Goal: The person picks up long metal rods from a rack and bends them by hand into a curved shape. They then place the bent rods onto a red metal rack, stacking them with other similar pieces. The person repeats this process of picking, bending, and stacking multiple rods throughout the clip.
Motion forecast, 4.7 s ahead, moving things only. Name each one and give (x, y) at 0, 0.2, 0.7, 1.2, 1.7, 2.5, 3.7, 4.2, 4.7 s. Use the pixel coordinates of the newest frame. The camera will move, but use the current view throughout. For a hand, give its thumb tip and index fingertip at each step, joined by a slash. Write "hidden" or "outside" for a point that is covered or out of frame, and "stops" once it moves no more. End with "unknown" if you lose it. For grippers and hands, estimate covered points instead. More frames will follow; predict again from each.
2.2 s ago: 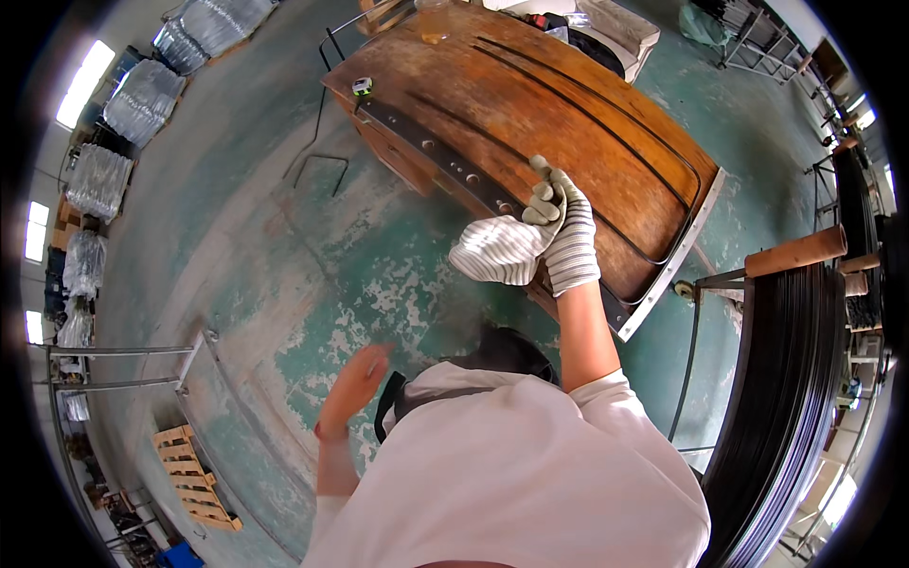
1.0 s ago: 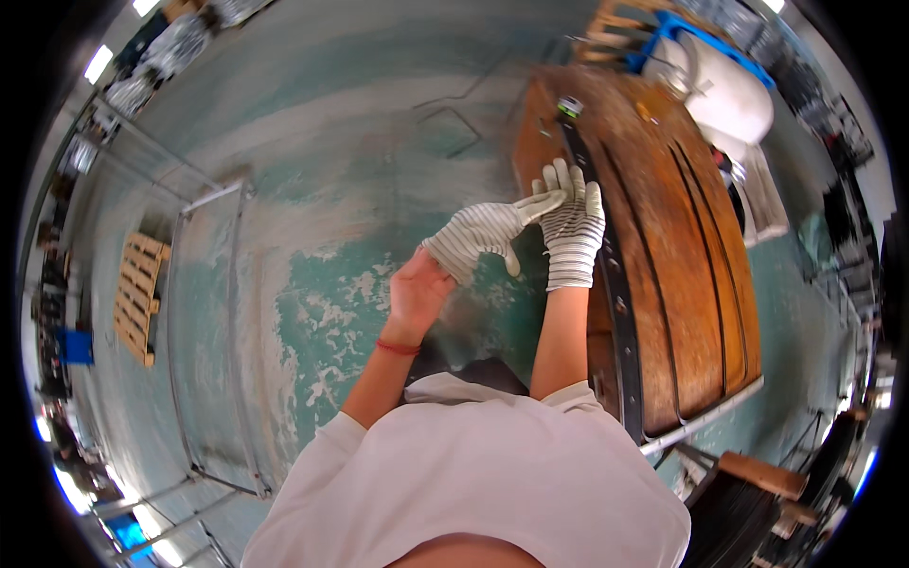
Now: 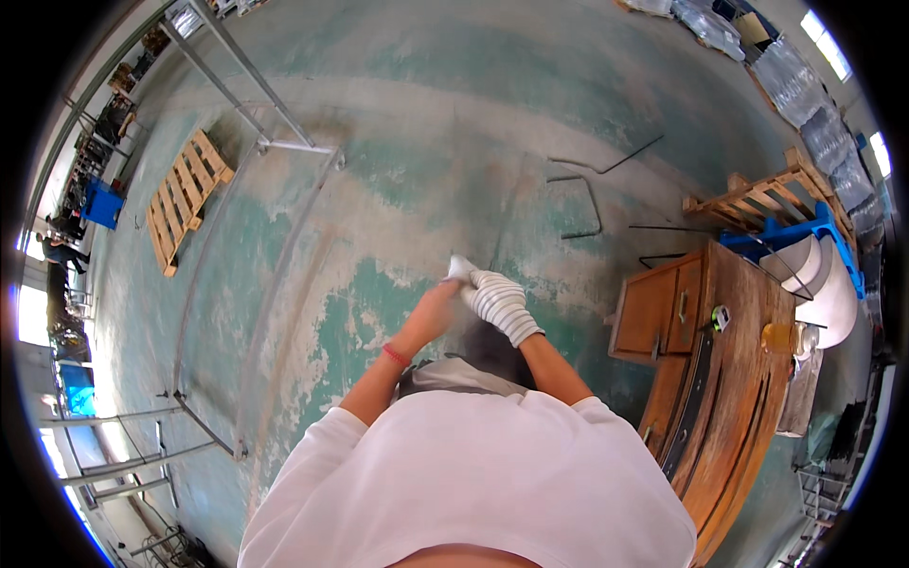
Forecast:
left hand: (448, 304)/(461, 288) (459, 283)/(472, 270) (454, 205)/(466, 193) (396, 110)/(402, 107) (338, 43)/(351, 32) (327, 4)/(333, 3) (253, 70)/(261, 69) (225, 24)/(222, 28) (212, 12)/(218, 15)
right hand: (464, 287)/(470, 284) (473, 257)/(476, 255) (456, 210)/(468, 211) (380, 117)/(388, 116) (346, 64)/(353, 65) (326, 10)/(329, 10) (272, 11)/(273, 14) (237, 9)/(235, 11) (218, 12)/(213, 17)

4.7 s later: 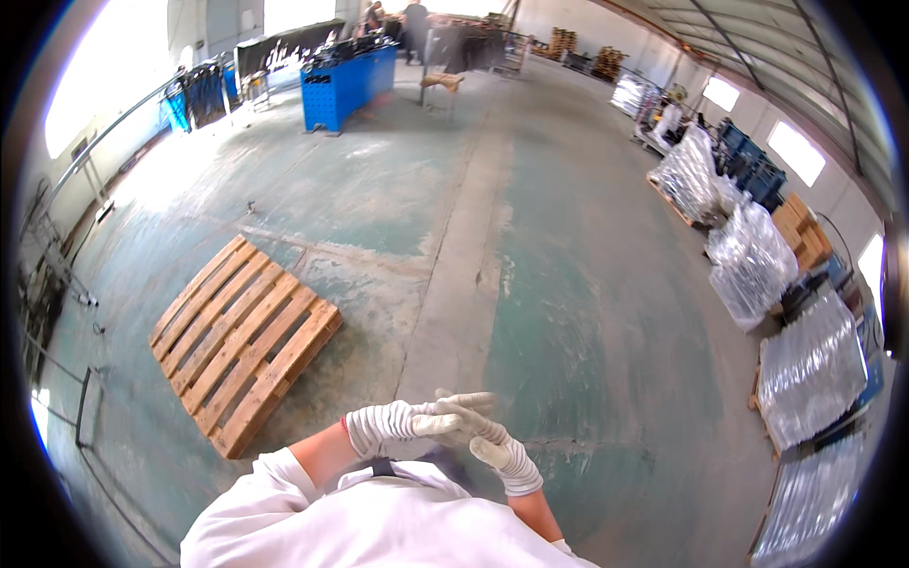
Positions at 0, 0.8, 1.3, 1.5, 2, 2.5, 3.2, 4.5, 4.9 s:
left hand: (457, 417)/(486, 402) (490, 188)/(500, 184) (454, 166)/(446, 160) (471, 137)/(461, 132) (430, 132)/(423, 129) (483, 90)/(484, 87) (498, 86)/(493, 88) (510, 72)/(507, 75) (499, 72)/(497, 74)
right hand: (468, 443)/(448, 407) (481, 196)/(477, 185) (458, 151)/(456, 145) (469, 128)/(466, 121) (496, 126)/(494, 127) (536, 107)/(534, 110) (540, 88)/(538, 92) (540, 74)/(540, 77) (524, 72)/(523, 73)

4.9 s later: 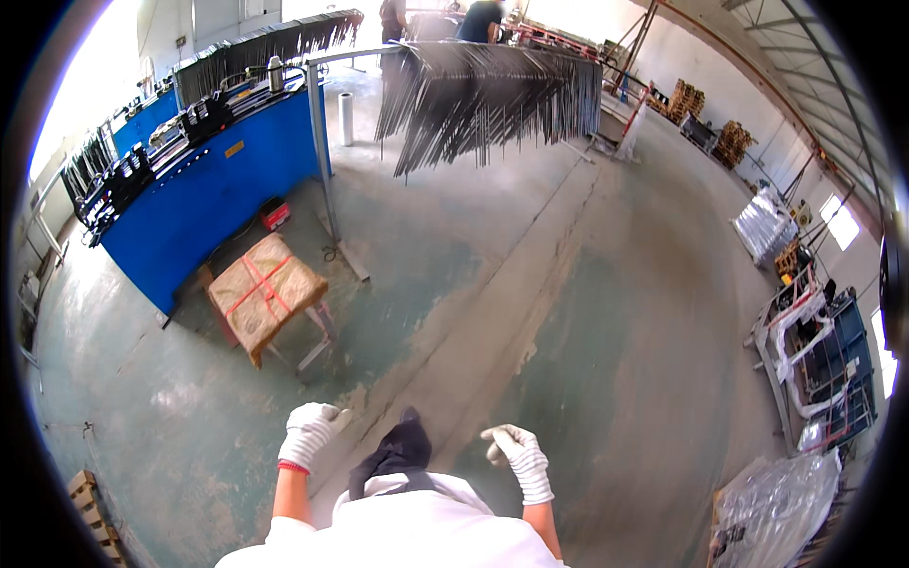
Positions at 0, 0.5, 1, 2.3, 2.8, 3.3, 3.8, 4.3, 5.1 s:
U-shaped bent metal rod: hidden hidden hidden (399, 59) (399, 59) (409, 54) (391, 43) (364, 53) (375, 44)
left hand: (348, 416)/(338, 421) (509, 285)/(494, 289) (469, 213)/(462, 216) (409, 66)/(393, 63) (393, 66)/(388, 64) (364, 116)/(364, 117) (341, 130)/(342, 132) (338, 144)/(340, 144) (343, 177)/(343, 179)
right hand: (496, 433)/(487, 438) (572, 325)/(561, 331) (573, 205)/(567, 209) (500, 144)/(496, 145) (449, 69)/(446, 71) (414, 61)/(420, 60) (401, 49)/(401, 50) (374, 58)/(374, 60) (385, 55)/(384, 53)

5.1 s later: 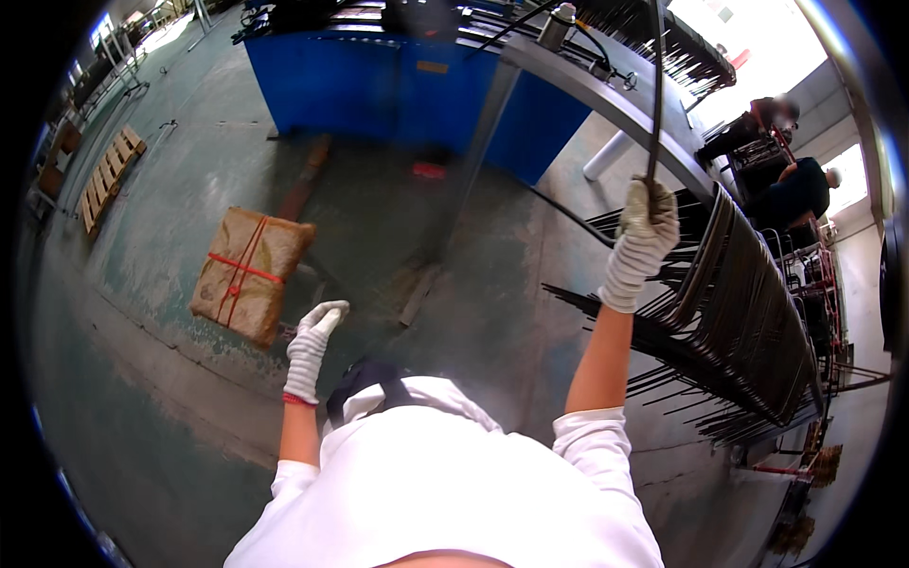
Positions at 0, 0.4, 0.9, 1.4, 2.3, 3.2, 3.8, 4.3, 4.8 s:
U-shaped bent metal rod: (655, 135) (716, 161) (500, 309) (411, 371) (393, 416) (393, 415) (413, 403) (420, 403) (424, 396)
left hand: (336, 311)/(344, 306) (291, 300)/(301, 295) (316, 293)/(344, 304) (372, 304)/(390, 310) (366, 360)/(373, 369) (360, 343)/(368, 352) (377, 333)/(385, 336) stops
right hand: (636, 187)/(642, 180) (697, 231)/(706, 215) (511, 382)/(518, 374) (443, 418)/(450, 415) (426, 463)/(434, 456) (453, 461)/(446, 459) (469, 454)/(464, 451) (478, 447)/(475, 447) (487, 440)/(482, 440)

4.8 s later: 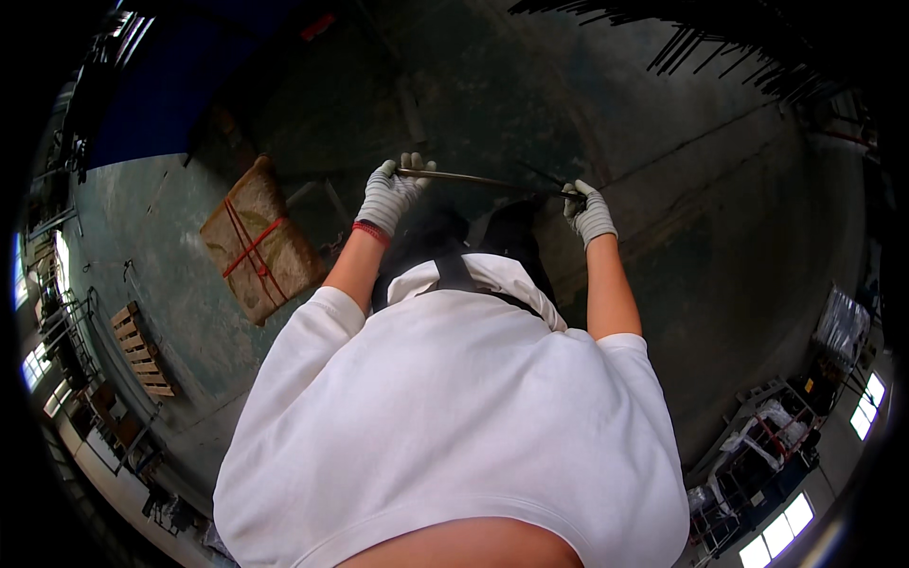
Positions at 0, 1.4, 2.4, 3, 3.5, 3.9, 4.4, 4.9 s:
U-shaped bent metal rod: (486, 180) (489, 179) (490, 177) (489, 176) (492, 179) (493, 178) (494, 179) (488, 205)

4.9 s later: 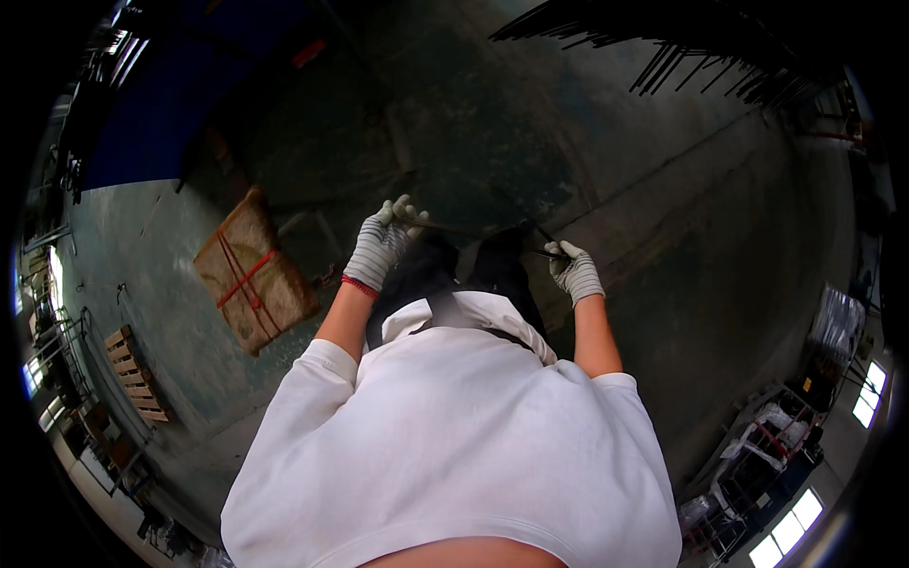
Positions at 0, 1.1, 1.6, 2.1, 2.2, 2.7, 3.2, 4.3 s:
U-shaped bent metal rod: (476, 237) (489, 282) (429, 278) (418, 288) (424, 293) (485, 363) (566, 440) (536, 444)
left hand: (390, 201)/(402, 199) (415, 230)/(442, 235) (324, 236)/(350, 246) (307, 234)/(322, 241) (320, 237)/(333, 244) (430, 283)/(436, 292) (619, 442)/(630, 414) (593, 484)/(593, 473)
right hand: (563, 243)/(556, 242) (555, 252)/(542, 253) (526, 228)/(513, 234) (526, 251)/(515, 260) (536, 260)/(524, 270) (587, 371)/(567, 377) (565, 441)/(557, 433) (523, 409)/(521, 405)

